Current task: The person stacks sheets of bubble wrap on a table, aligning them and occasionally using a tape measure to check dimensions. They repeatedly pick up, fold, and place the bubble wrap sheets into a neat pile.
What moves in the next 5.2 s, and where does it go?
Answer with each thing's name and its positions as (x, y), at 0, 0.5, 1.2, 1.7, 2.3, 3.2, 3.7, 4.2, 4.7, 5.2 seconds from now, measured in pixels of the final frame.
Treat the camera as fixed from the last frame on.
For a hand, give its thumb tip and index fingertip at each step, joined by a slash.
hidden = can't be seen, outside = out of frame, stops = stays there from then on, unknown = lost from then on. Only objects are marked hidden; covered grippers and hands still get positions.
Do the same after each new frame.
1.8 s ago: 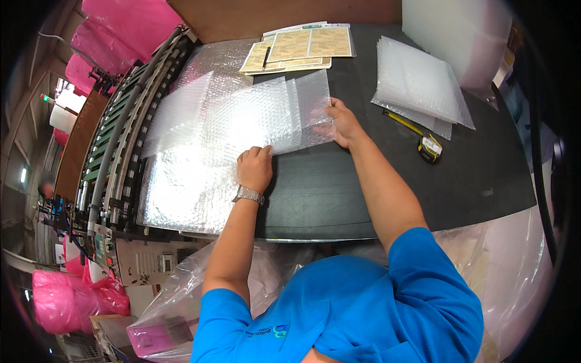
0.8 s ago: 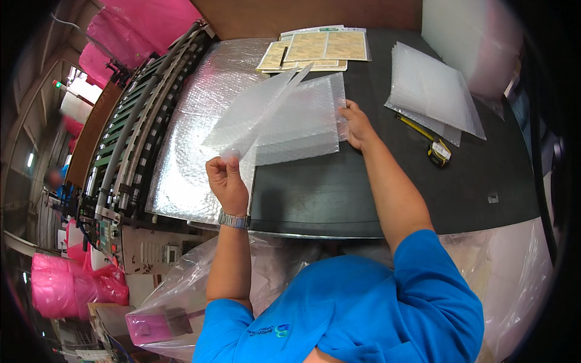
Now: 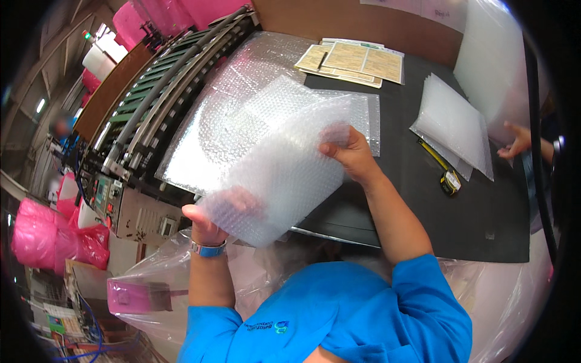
stack of bubble wrap sheets: (331, 113) (331, 113) (331, 113) (331, 113) (331, 113) (299, 126) (297, 128) (302, 129) (316, 123) (333, 136)
single bubble wrap sheet: (277, 177) (270, 185) (276, 187) (273, 180) (269, 131) (298, 132) (298, 132) hidden hidden hidden
left hand: (179, 213)/(240, 202) (203, 197)/(260, 153) (236, 203)/(283, 156) (255, 199)/(278, 167) (291, 177)/(287, 158) (220, 116)/(217, 116) (215, 117)/(214, 118) (223, 105)/(202, 102) (304, 137)/(292, 117) (288, 166)/(274, 127)
right hand: (321, 148)/(321, 133) (312, 166)/(308, 155) (311, 160)/(307, 149) (303, 167)/(299, 157) (294, 137)/(296, 122) (354, 109)/(368, 108) (362, 112)/(372, 111) (366, 111)/(367, 109) (361, 121)/(366, 115) (393, 157)/(395, 121)

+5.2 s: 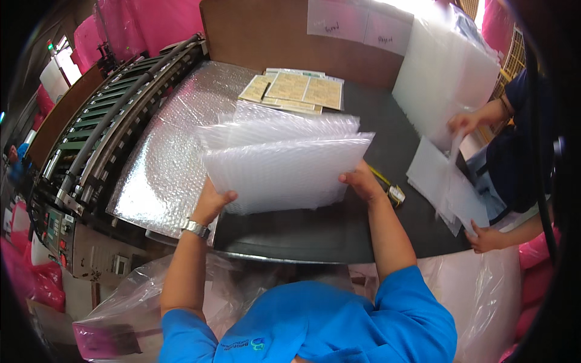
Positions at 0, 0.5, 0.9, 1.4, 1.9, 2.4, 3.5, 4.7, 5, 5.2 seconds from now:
stack of bubble wrap sheets: (286, 165) (297, 170) (291, 169) (307, 153) (278, 183) (276, 174) (178, 159) (189, 182) stops
left hand: (239, 196)/(223, 158) (249, 213)/(231, 183) (241, 203)/(222, 175) (231, 208)/(130, 174) (249, 210)/(229, 176) (238, 215)/(216, 184) (177, 216)/(148, 213) (187, 233)/(156, 234) (186, 234)/(156, 236) (182, 235)/(160, 226)
right hand: (339, 179)/(338, 146) (339, 189)/(343, 155) (334, 188)/(332, 155) (349, 168)/(352, 123) (322, 188)/(297, 138) (340, 187)/(321, 140) (296, 188)/(297, 168) (222, 160)/(217, 147) (224, 155)/(227, 150) (235, 142)/(234, 142)

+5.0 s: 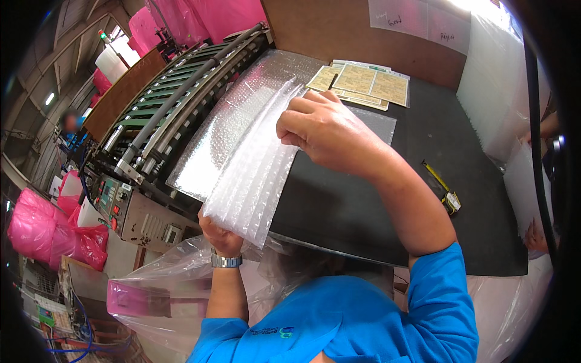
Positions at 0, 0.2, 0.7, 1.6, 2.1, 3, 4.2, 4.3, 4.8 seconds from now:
stack of bubble wrap sheets: (254, 165) (253, 165) (232, 152) (222, 149) (314, 157) (460, 149) (456, 153) stops
stack of bubble wrap sheets: (372, 127) (372, 127) (372, 127) (372, 127) (372, 127) (372, 127) (335, 137) (330, 136) (325, 136)
left hand: (243, 213)/(212, 210) (239, 213)/(218, 202) (227, 211)/(203, 201) (203, 193)/(224, 179) (267, 210)/(284, 195) (311, 223)/(304, 208) stops
right hand: (290, 139)/(292, 135) (301, 128)/(300, 128) (310, 193)/(318, 184) (303, 228)/(302, 221) (332, 186)/(342, 160) (484, 157)/(496, 165) (368, 152)/(375, 135) (360, 153)/(368, 136) (363, 152)/(373, 138)

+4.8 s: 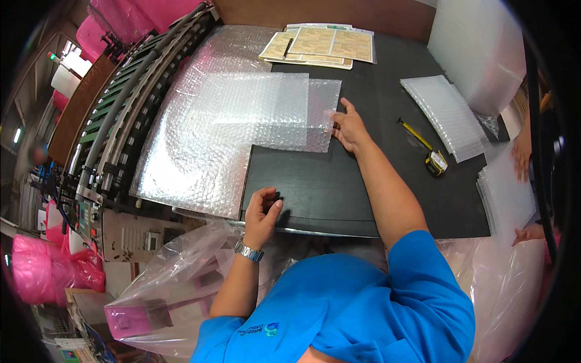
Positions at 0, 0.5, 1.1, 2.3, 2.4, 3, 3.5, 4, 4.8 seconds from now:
right hand: (330, 117)/(340, 101) (326, 123)/(332, 102) (332, 108)/(332, 103) (339, 109)/(343, 98) (338, 110)/(343, 99) (341, 109)/(344, 98) (340, 109)/(344, 98) (340, 108)/(343, 98) (338, 116)/(341, 97)

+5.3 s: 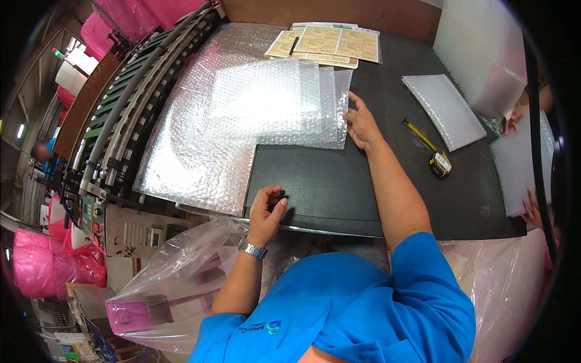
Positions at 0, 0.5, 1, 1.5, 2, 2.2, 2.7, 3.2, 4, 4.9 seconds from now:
stack of bubble wrap sheets: (281, 103) (281, 103) (281, 104) (279, 104) (282, 103) (304, 113) (315, 123) (331, 118) (337, 138) (310, 138)
left hand: (285, 200)/(279, 189) (285, 201)/(279, 189) (285, 201)/(279, 189) (265, 181)/(257, 168) (245, 115)/(228, 102) (290, 132)/(273, 111) (242, 131)/(253, 120) (246, 183)/(253, 139) (294, 180)/(273, 154) (289, 183)/(272, 164)
right hand: (343, 117)/(346, 94) (343, 117)/(346, 95) (343, 116)/(346, 95) (345, 117)/(347, 96) (346, 109)/(345, 95) (345, 104)/(348, 95) (376, 145)/(378, 110) (384, 159)/(390, 121) (385, 169)/(391, 138) (356, 143)/(358, 103)

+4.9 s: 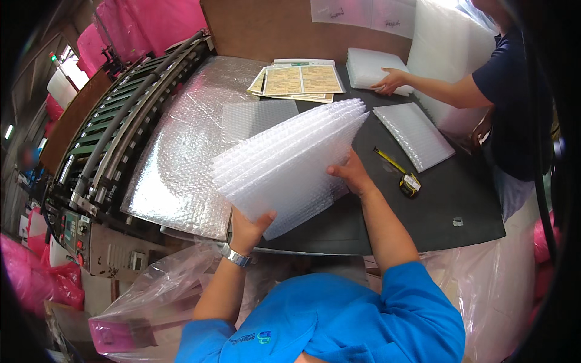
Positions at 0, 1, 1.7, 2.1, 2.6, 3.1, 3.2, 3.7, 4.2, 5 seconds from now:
stack of bubble wrap sheets: (289, 168) (191, 149) (186, 152) (185, 162) (188, 158) (289, 158) (318, 126) (415, 133) stops
left hand: (270, 208)/(254, 191) (199, 207)/(171, 206) (196, 206)/(168, 201) (170, 204)/(187, 188) (174, 203)/(192, 186) (247, 217)/(258, 203) (255, 216)/(259, 203) (277, 223)/(272, 211) stops
right hand: (329, 170)/(331, 136) (321, 177)/(320, 163) (321, 178)/(320, 164) (321, 178)/(320, 164) (317, 177)/(315, 156) (328, 179)/(328, 162) (357, 156)/(355, 141) (433, 142)/(433, 145) (411, 173)/(422, 160) (396, 183)/(402, 169)

